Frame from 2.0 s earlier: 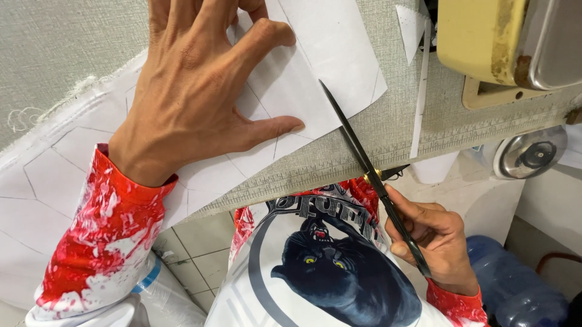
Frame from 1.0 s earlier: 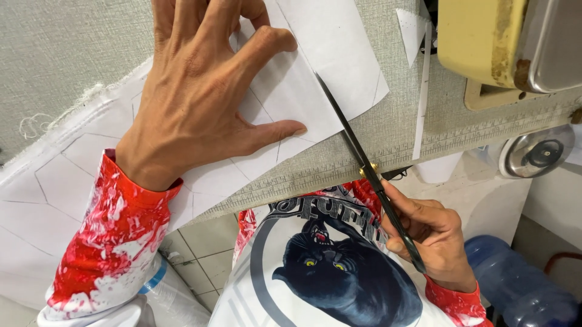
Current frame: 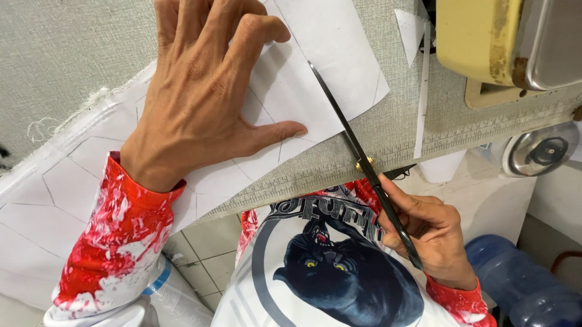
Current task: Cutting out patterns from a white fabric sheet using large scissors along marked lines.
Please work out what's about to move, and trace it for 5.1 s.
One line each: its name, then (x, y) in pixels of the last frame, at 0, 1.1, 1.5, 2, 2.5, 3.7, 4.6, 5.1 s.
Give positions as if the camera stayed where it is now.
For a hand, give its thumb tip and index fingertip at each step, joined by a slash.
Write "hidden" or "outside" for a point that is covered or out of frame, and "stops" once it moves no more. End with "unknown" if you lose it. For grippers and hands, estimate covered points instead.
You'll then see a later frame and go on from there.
large black scissors: (366, 164) (361, 155) (357, 149) (356, 144) (353, 141) (347, 125) (342, 115) (336, 105)
long white fabric sheet with marked lines: (173, 138) (174, 139) (171, 140) (172, 140) (171, 142) (166, 151) (169, 147) (170, 160)
left hand: (319, 126)/(272, 40) (321, 128)/(273, 33) (320, 128)/(275, 34) (320, 129)/(277, 31) (322, 122)/(256, 32) (320, 125)/(257, 32) (321, 128)/(260, 33) (314, 129)/(251, 31)
right hand: (376, 237)/(383, 180) (379, 232)/(383, 170) (372, 227)/(379, 166) (374, 221)/(379, 160) (368, 218)/(375, 157) (366, 209)/(368, 141) (360, 199)/(360, 128) (354, 193)/(358, 122)

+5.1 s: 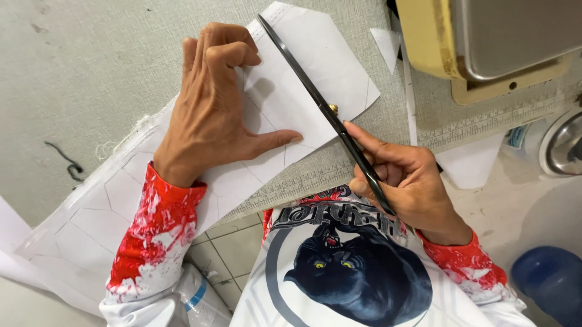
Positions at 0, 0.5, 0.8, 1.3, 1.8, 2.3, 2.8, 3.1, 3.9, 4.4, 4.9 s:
large black scissors: (327, 113) (392, 152) (396, 236) (422, 206) (419, 170) (419, 166) (421, 180) (441, 175) (478, 55) outside (397, 176)
long white fabric sheet with marked lines: (191, 156) (128, 201) (94, 247) (94, 247) (94, 247) (94, 247) (66, 154) (201, 141) (200, 122) stops
small white fabric pattern piece: (322, 60) (322, 60) (322, 60) (364, 63) (304, 31) outside (318, 118) (339, 187) (360, 187) (304, 78) (215, 78)
left hand: (306, 132)/(247, 62) (277, 30)/outside (301, 22)/outside (354, 94)/(351, 12) (317, 48)/(299, 4) (312, 42)/outside (314, 132)/(315, 114) (341, 201)/(317, 180) (347, 226)/(390, 113) (368, 135)/(362, 123) (342, 104)/(343, 111)
right hand: (350, 187)/(349, 125) (393, 231)/(411, 167) (415, 285)/(409, 230) (431, 261)/(437, 209) (415, 236)/(436, 180) (415, 232)/(437, 176) (422, 246)/(439, 190) (437, 244)/(458, 188) (401, 166)/(522, 98) (410, 127)/(539, 20) (412, 253)/(409, 181)

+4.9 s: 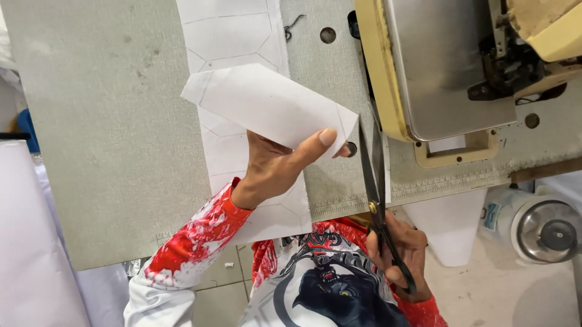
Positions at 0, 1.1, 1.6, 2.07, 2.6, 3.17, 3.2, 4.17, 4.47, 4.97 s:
large black scissors: (376, 207) (373, 195) (373, 194) (373, 195) (374, 198) stops
small white fabric pattern piece: (271, 104) (284, 109) (287, 111) (286, 118) (282, 121) stops
left hand: (338, 133)/(338, 140) (352, 139)/(338, 152) (354, 142)/(337, 155) (347, 150)/(344, 156) (279, 130)/(344, 156) (280, 131)/(342, 157) (279, 131)/(342, 156) (310, 141)/(346, 152) (301, 139)/(347, 156) (308, 142)/(346, 155)
right hand: (386, 272)/(385, 213) (382, 261)/(385, 201) (381, 261)/(385, 201) (377, 260)/(385, 201) (379, 262)/(386, 204) (370, 259)/(385, 206) (370, 259)/(385, 206) (368, 251)/(387, 205) (368, 253)/(387, 206) (370, 257)/(386, 207)

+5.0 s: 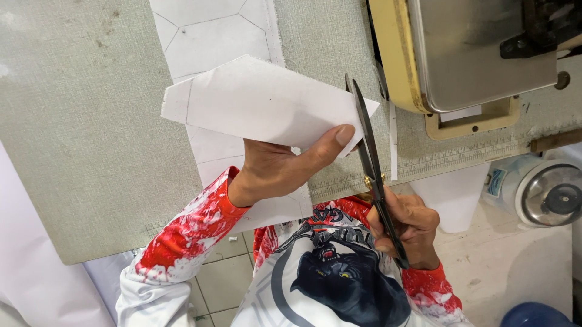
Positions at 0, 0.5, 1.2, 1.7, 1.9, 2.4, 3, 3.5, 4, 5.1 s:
large black scissors: (375, 181) (376, 172) (511, 74) (545, 82) (478, 71) (437, 76) (381, 176) (380, 162) stops
small white fabric pattern piece: (269, 100) (253, 92) (364, 163) (363, 115) (336, 107) (300, 84) (293, 86) (298, 88) (296, 89) (293, 91)
left hand: (298, 119)/(341, 133) (335, 128)/(337, 112) (327, 198)/(310, 194) (318, 217)/(367, 96) (347, 145)/(344, 106) (329, 112)/(313, 87) (331, 107)/(323, 106) (339, 112)/(327, 108) (335, 112)/(322, 102) (334, 117)/(297, 90)
right hand: (369, 242)/(386, 189) (369, 238)/(390, 183) (418, 163)/(528, 104) (444, 109)/(564, 94) (403, 107)/(505, 79) (382, 146)/(450, 93) (385, 247)/(391, 183) (382, 237)/(392, 172) (378, 236)/(389, 169) (376, 238)/(386, 170)

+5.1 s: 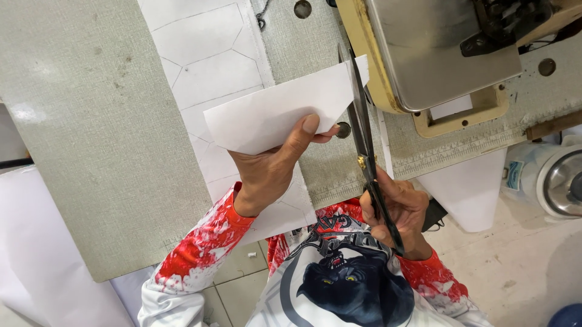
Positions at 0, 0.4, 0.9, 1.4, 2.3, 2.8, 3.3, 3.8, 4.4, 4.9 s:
large black scissors: (367, 162) (366, 162) (366, 161) (365, 162) (394, 166) (442, 175) (446, 182) (401, 180) (372, 179) (368, 218)
long white fabric sheet with marked lines: (221, 98) (221, 98) (221, 98) (221, 98) (221, 98) (221, 98) (221, 98) (238, 121) (166, 168) (185, 175)
small white fabric pattern piece: (283, 107) (283, 107) (283, 107) (283, 107) (270, 72) outside outside (455, 9) (455, 9) hidden
left hand: (318, 126)/(282, 106) (318, 124)/(304, 116) (318, 125)/(306, 118) (317, 125)/(309, 120) (306, 92)/(284, 73) (396, 2)/outside outside (247, 129)/(232, 63) (251, 140)/(229, 84) (285, 143)/(256, 87)
right hand: (374, 234)/(377, 170) (370, 233)/(377, 171) (366, 232)/(377, 172) (364, 229)/(376, 172) (385, 230)/(400, 180) (416, 234)/(455, 188) (427, 243)/(457, 192) (402, 244)/(415, 188) (386, 242)/(389, 188) (397, 273)/(387, 226)

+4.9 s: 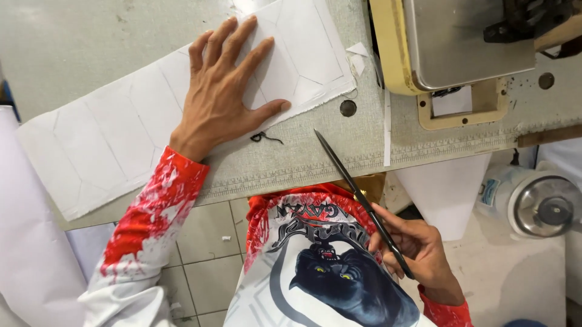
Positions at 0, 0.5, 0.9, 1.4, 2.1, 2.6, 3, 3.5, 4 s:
large black scissors: (359, 196) (356, 185) (354, 184) (358, 191) (360, 194) (362, 195) (360, 191) stops
long white fabric sheet with marked lines: (186, 104) (187, 110) (200, 107) (204, 110) (208, 109) (208, 112) (206, 113) (210, 110) (211, 110)
left hand: (290, 104)/(270, 40) (293, 119)/(273, 60) (296, 119)/(275, 66) (298, 127)/(276, 74) (298, 132)/(277, 80) stops
right hand: (380, 252)/(377, 205) (376, 239)/(372, 196) (369, 242)/(370, 195) (373, 245)/(374, 200) (372, 249)/(376, 204) (379, 249)/(377, 206) (374, 245)/(376, 203) (372, 241)/(373, 201) (371, 246)/(374, 202)

